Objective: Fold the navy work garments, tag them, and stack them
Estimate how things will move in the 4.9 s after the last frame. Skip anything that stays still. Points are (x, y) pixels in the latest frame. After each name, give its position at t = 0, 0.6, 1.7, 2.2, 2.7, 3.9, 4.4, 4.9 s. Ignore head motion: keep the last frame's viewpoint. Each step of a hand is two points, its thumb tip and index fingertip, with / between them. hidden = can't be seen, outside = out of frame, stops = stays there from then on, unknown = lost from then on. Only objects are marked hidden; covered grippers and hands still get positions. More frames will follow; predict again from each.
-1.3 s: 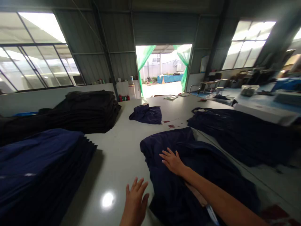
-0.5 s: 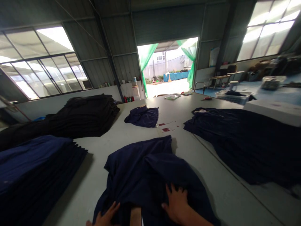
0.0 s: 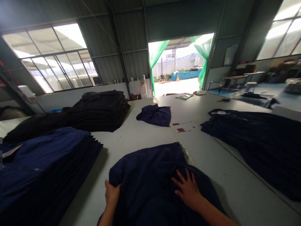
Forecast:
navy work jacket with hang tags: (155, 185) (166, 187) (162, 189) (162, 191) (161, 194) (163, 199) (165, 209) (163, 194)
left hand: (118, 182)/(111, 176) (121, 182)/(127, 178) (144, 216)/(143, 196) outside/(140, 201) (127, 217)/(129, 216) outside/(136, 199) outside/(115, 222) unknown
right hand: (179, 191)/(174, 177) (166, 191)/(160, 175) (170, 205)/(164, 187) (163, 225)/(155, 190) outside/(162, 199) (189, 224)/(176, 200) outside (124, 178)/(127, 166)

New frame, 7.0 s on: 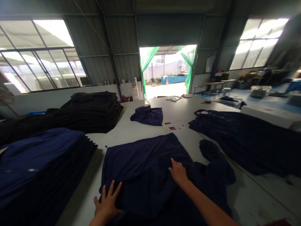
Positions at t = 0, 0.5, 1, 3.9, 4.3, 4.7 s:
navy work jacket with hang tags: (153, 182) (152, 184) (148, 179) (148, 189) (148, 190) (145, 185)
left hand: (116, 211)/(121, 183) (125, 210)/(133, 188) (131, 200)/(127, 185) unknown
right hand: (172, 168)/(171, 160) (182, 166)/(177, 157) (165, 186)/(164, 173) (206, 198)/(190, 180) (183, 196)/(179, 189) (176, 166)/(170, 163)

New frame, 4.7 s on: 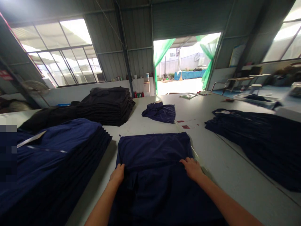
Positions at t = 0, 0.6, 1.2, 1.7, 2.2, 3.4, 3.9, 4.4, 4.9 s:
navy work jacket with hang tags: (155, 179) (155, 177) (155, 179) (154, 184) (151, 189) (154, 176) stops
left hand: (119, 173)/(125, 166) (132, 168)/(132, 169) (118, 170)/(119, 164) (135, 185)/(136, 174) (138, 207)/(137, 188) (134, 193)/(134, 182) (143, 208)/(148, 204) (151, 199)/(144, 187) (147, 198)/(148, 191)
right hand: (188, 166)/(181, 162) (184, 175)/(179, 166) (181, 182)/(178, 169) (175, 192)/(174, 178) (177, 208)/(175, 189) (182, 181)/(180, 174) (159, 198)/(157, 196) (161, 204)/(155, 196) (162, 217)/(156, 211)

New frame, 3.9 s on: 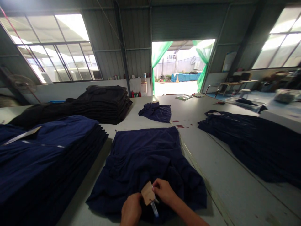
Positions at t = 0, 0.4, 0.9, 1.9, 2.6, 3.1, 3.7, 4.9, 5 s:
left hand: (138, 200)/(143, 197) (147, 191)/(140, 181) (142, 191)/(144, 185) (146, 220)/(149, 200) (132, 194)/(136, 187) (128, 176)/(130, 176) (126, 183)/(128, 185) (112, 196)/(116, 190) (112, 199)/(118, 192)
right hand: (154, 190)/(152, 189) (155, 196)/(150, 189) (156, 207)/(150, 202) (153, 197)/(151, 193) (161, 211)/(154, 204) (181, 174)/(174, 168) (165, 191)/(165, 195) (189, 173)/(180, 163) (192, 177)/(181, 166)

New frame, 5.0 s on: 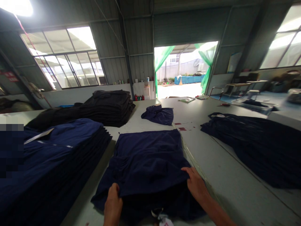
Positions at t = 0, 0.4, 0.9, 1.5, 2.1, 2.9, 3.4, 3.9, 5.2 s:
navy work jacket with hang tags: (150, 174) (150, 175) (151, 175) (150, 176) (151, 174) (151, 172) (150, 163) (149, 154) (158, 202)
left hand: (115, 197)/(120, 190) (124, 205)/(135, 183) (130, 199)/(129, 184) (132, 182)/(137, 173) (147, 194)/(146, 174) (143, 200)/(142, 181) (141, 164)/(139, 164) (135, 141)/(138, 133) outside/(130, 223)
right hand: (192, 179)/(181, 168) (182, 194)/(175, 196) (182, 184)/(177, 184) (172, 171)/(173, 175) (154, 184)/(152, 171) (162, 192)/(160, 179) (161, 164)/(161, 160) (162, 139)/(158, 134) outside/(184, 210)

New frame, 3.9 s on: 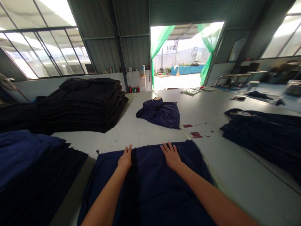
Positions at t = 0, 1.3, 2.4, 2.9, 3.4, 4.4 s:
navy work jacket with hang tags: (150, 185) hidden hidden outside outside outside

